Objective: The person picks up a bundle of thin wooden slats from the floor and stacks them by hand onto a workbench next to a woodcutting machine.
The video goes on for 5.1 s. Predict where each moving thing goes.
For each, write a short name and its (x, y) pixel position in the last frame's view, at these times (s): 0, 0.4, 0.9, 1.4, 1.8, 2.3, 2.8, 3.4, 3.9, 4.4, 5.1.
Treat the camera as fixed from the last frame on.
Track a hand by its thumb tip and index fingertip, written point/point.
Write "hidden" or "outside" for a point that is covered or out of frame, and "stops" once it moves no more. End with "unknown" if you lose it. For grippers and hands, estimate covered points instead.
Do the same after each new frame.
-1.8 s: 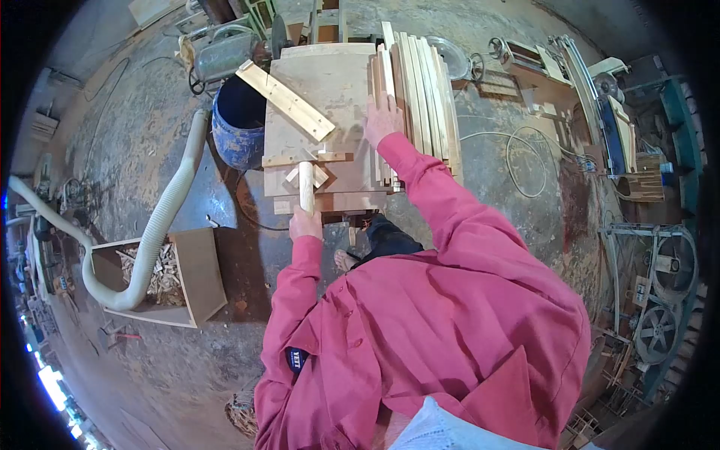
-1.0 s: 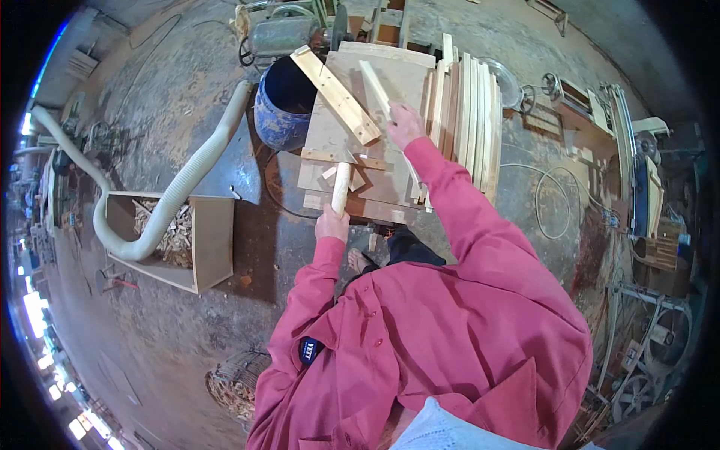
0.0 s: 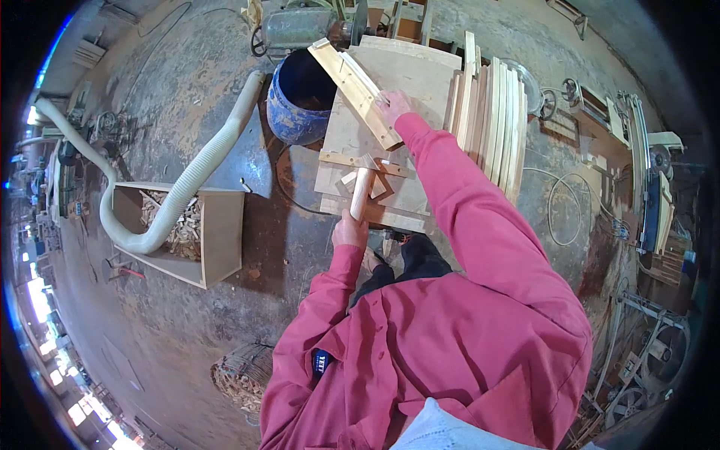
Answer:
wooden sliding saw table with handle and angled fence: (389, 129) (393, 108) (397, 99) (389, 123) (391, 118) (396, 97) (392, 114) (390, 121) (396, 96) (393, 112) (391, 121)
small bundle of thin wooden slats: (394, 117) (395, 94) (403, 82) (384, 95) (377, 84) (383, 66) (382, 85) (365, 75) (371, 53) (378, 75) (358, 67)
left hand: (364, 219)/(351, 219) (368, 196)/(355, 196) (371, 181)/(357, 183) (364, 215)/(350, 213) (367, 210)/(352, 208) (371, 181)/(357, 184) (366, 205)/(353, 205) (365, 214)/(352, 212) (371, 183)/(357, 184) (366, 201)/(354, 201) (366, 215)/(352, 213)
right hand: (377, 102)/(380, 95) (381, 82)/(385, 76) (391, 71)/(393, 68) (379, 90)/(379, 87) (374, 78)/(374, 76) (380, 57)/(381, 56) (387, 89)/(387, 87) (371, 75)/(370, 74) (375, 54)/(373, 54) (385, 85)/(387, 81) (366, 73)/(367, 71)

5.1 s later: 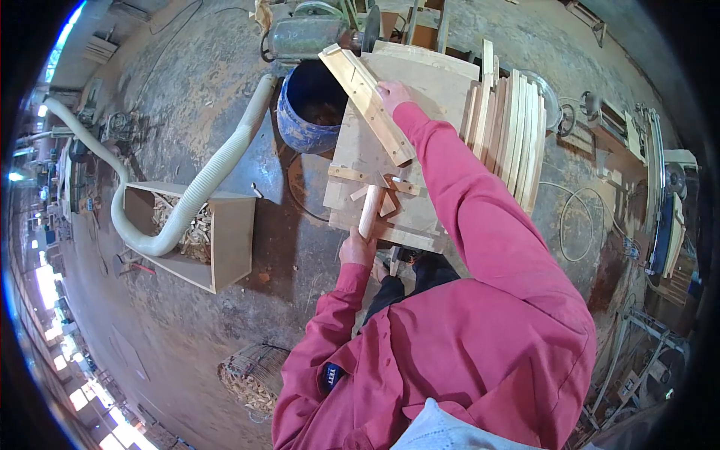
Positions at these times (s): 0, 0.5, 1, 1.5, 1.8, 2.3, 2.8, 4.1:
wooden sliding saw table with handle and angled fence: (403, 141) (409, 113) (405, 130) (401, 145) (404, 137) (409, 113) (404, 135) (408, 117)
small bundle of thin wooden slats: (369, 81) (379, 59) (385, 83) (364, 77) (366, 68) (383, 60) (378, 81) (377, 56)
left hand: (373, 238)/(359, 236) (380, 207)/(366, 206) (374, 225)/(361, 223) (372, 242)/(359, 239) (374, 233)/(360, 231) (380, 208)/(366, 206) (374, 232)/(360, 229) (378, 212)/(365, 210)
right hand: (377, 88)/(378, 85) (384, 63)/(384, 61) (395, 96)/(398, 91) (374, 87)/(374, 86) (377, 79)/(377, 76) (388, 58)/(391, 59) (385, 90)/(387, 89) (378, 53)/(381, 53)

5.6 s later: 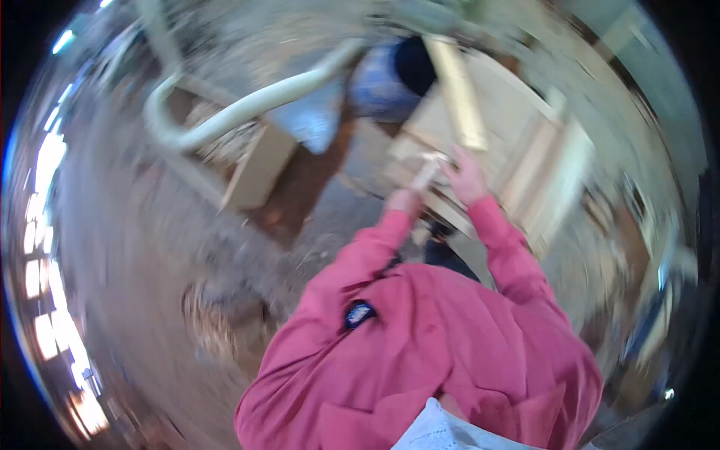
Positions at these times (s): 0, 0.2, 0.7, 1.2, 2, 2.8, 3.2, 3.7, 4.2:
small bundle of thin wooden slats: hidden (523, 165) (522, 165) (512, 153) (511, 146) (494, 123) (491, 127) (479, 118) (484, 106)
small bundle of thin wooden slats: hidden hidden (536, 172) (526, 160) (526, 149) stops
left hand: (418, 203)/(411, 204) (423, 200)/(411, 192) (421, 202)/(410, 192) (422, 200)/(411, 192) (422, 198)/(411, 193) (420, 202)/(409, 193) (421, 199)/(410, 193) (422, 200)/(410, 193) (430, 188)/(418, 182)
right hand: (442, 163)/(450, 145) (498, 163)/(511, 154) (517, 158)/(523, 152) (508, 147)/(520, 144) (505, 134)/(519, 128) (486, 107)/(490, 105) (487, 115)/(491, 111) (475, 108)/(478, 106) (481, 97)/(483, 98)

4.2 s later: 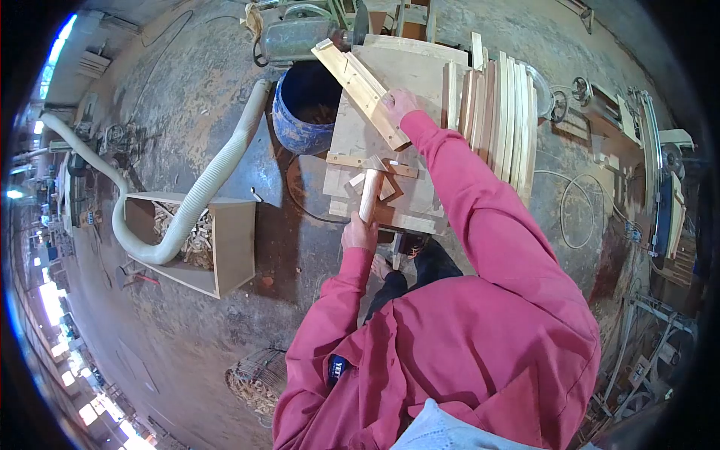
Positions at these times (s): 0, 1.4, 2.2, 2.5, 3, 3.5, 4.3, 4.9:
wooden sliding saw table with handle and angled fence: (396, 128) (395, 137) (401, 109) (400, 116) (400, 108) (402, 112) (397, 136) (401, 111)
small bundle of thin wooden slats: (391, 107) (375, 95) (384, 70) (381, 76) (379, 68) (390, 71) (368, 87) (372, 63)
left hand: (374, 221)/(361, 221) (372, 234)/(358, 231) (378, 201)/(362, 201) (376, 211)/(361, 209) (377, 200)/(363, 200) (377, 204)/(363, 205) (373, 233)/(358, 230) (376, 202)/(362, 203)
right hand: (384, 98)/(388, 97) (374, 91)/(373, 89) (379, 67)/(379, 67) (376, 74)/(378, 74) (378, 66)/(380, 66) (394, 75)/(397, 69) (370, 88)/(369, 85) (374, 65)/(373, 66)

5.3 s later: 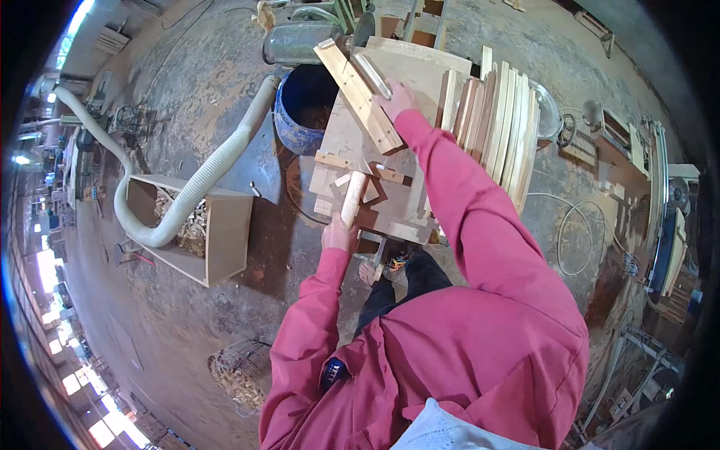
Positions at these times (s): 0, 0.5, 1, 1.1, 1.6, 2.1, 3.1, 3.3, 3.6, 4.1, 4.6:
wooden sliding saw table with handle and angled fence: (390, 132) (384, 153) (386, 143) (388, 138) (392, 122) (383, 148) (391, 123) (392, 124) (389, 139) (384, 155) (387, 147)
small bundle of thin wooden slats: (380, 84) (354, 93) (357, 82) (358, 77) (375, 73) (356, 91) (360, 63) (371, 68) (367, 80) (347, 83) (349, 75)
left hand: (356, 220)/(342, 221) (350, 248)/(337, 244) (352, 238)/(339, 234) (353, 232)/(341, 228) (358, 214)/(344, 211) (350, 242)/(337, 239) (357, 215)/(345, 213) (357, 216)/(345, 214) (353, 232)/(340, 229) (350, 251)/(337, 246) (353, 242)/(339, 237)
right hand: (383, 91)/(387, 86) (361, 103)/(363, 101) (362, 90)/(364, 89) (363, 84)/(365, 83) (380, 72)/(383, 71) (369, 106)/(372, 102) (366, 67)/(368, 67) (378, 71)/(381, 70) (373, 98)/(378, 95) (353, 95)/(357, 91) (355, 84)/(357, 84)

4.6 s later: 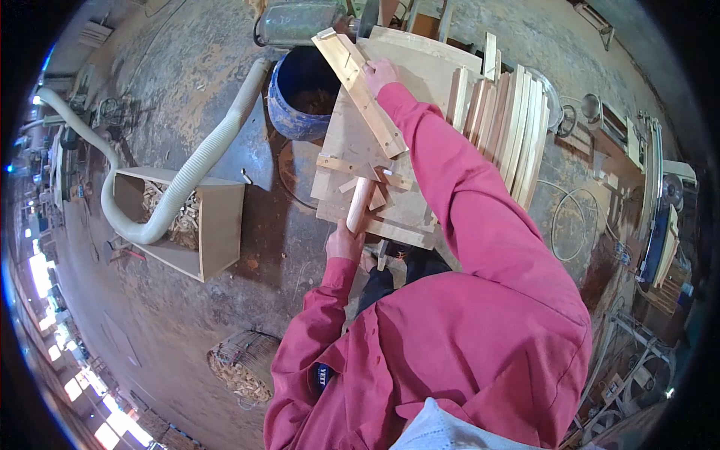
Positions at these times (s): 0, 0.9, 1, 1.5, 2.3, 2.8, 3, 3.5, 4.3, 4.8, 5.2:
wooden sliding saw table with handle and angled fence: (397, 134) (399, 114) (398, 118) (375, 143) (388, 139) (390, 134) (389, 134) (391, 126) (395, 109) (388, 132) (389, 123)
small bundle of thin wooden slats: (357, 56) (409, 56) (481, 10) hidden hidden hidden hidden hidden hidden hidden hidden
small bundle of thin wooden slats: (454, 124) (454, 124) (454, 124) (446, 135) (442, 141) (395, 122) (393, 119) (391, 101) (409, 93) (379, 94) (379, 86)
left hand: (362, 233)/(348, 229) (364, 214)/(350, 210) (362, 216)/(348, 211) (352, 242)/(345, 236) (354, 236)/(339, 231) (351, 236)/(337, 232) (353, 236)/(337, 232) (354, 225)/(340, 221) (357, 206)/(344, 205) (352, 234)/(338, 231) (354, 226)/(340, 223)
right hand: (363, 66)/(365, 66) (404, 49)/(401, 50) (465, 34)/(468, 27) (293, 186)/(294, 161) (434, 140)/(444, 129) (381, 114)/(386, 100) (379, 111)/(385, 98) (378, 97)/(384, 86) (403, 89)/(408, 81) (374, 92)/(376, 88) (375, 82)/(377, 79)

